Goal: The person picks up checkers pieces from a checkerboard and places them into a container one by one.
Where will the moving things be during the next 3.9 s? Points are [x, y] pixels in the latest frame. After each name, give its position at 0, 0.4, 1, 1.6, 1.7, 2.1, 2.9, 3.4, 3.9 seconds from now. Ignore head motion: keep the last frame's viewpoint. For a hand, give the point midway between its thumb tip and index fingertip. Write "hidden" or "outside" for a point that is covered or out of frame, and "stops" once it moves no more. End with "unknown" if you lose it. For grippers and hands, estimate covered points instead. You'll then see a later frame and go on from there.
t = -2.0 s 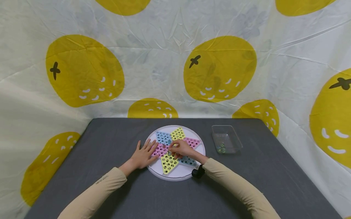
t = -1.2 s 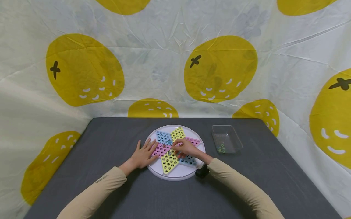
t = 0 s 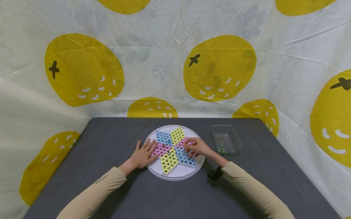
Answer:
glass marble: [184, 145] [190, 144] [199, 142] [208, 138] [210, 137] [217, 134] [226, 132] [226, 135] hidden
right hand: [187, 147] [193, 146] [203, 143] [213, 138] [215, 137] [223, 134] [231, 131] stops

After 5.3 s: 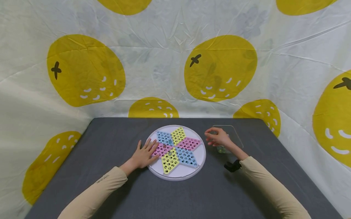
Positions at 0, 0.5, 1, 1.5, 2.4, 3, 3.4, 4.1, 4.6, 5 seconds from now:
right hand: [209, 134] [200, 134] [193, 136] [186, 138] [174, 141] [172, 141] [172, 142] [172, 142] stops

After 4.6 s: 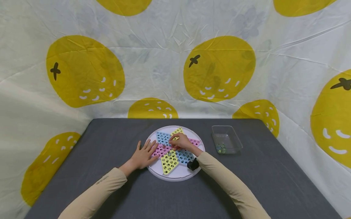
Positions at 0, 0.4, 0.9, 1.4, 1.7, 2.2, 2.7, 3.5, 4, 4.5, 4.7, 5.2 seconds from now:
glass marble: [170, 142] [172, 142] [175, 141] [182, 140] [186, 140] [194, 139] [204, 138] [220, 133] [225, 132] [228, 133] [228, 134] hidden
right hand: [172, 143] [174, 143] [178, 142] [185, 141] [189, 141] [197, 140] [207, 138] [225, 133] [230, 131] stops

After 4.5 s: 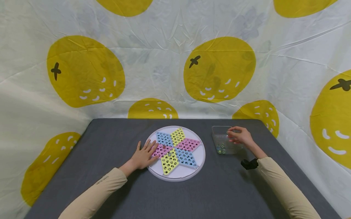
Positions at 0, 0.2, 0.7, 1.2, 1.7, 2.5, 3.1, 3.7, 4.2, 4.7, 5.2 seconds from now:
right hand: [233, 132] [233, 132] [233, 132] [228, 132] [222, 133] [210, 137] [200, 139] [191, 140] [183, 143] [177, 146] [174, 150]

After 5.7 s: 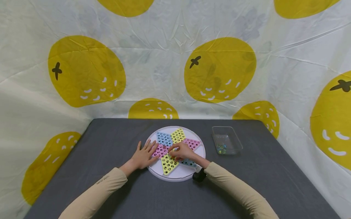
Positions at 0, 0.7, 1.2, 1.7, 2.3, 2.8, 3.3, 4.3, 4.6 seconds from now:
glass marble: [169, 154] [169, 154] [170, 153] [172, 152] [181, 150] [189, 145] [199, 142] [214, 134] [220, 134]
right hand: [171, 154] [172, 155] [172, 155] [175, 153] [184, 151] [192, 146] [203, 142] [218, 135] [224, 133]

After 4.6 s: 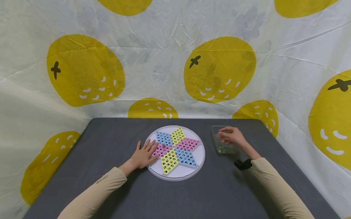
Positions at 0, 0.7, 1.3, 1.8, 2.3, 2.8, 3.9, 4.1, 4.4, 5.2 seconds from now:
right hand: [223, 133] [230, 131] [230, 132] [226, 132] [221, 131] [214, 133] [195, 136] [192, 137] [188, 137] [173, 141]

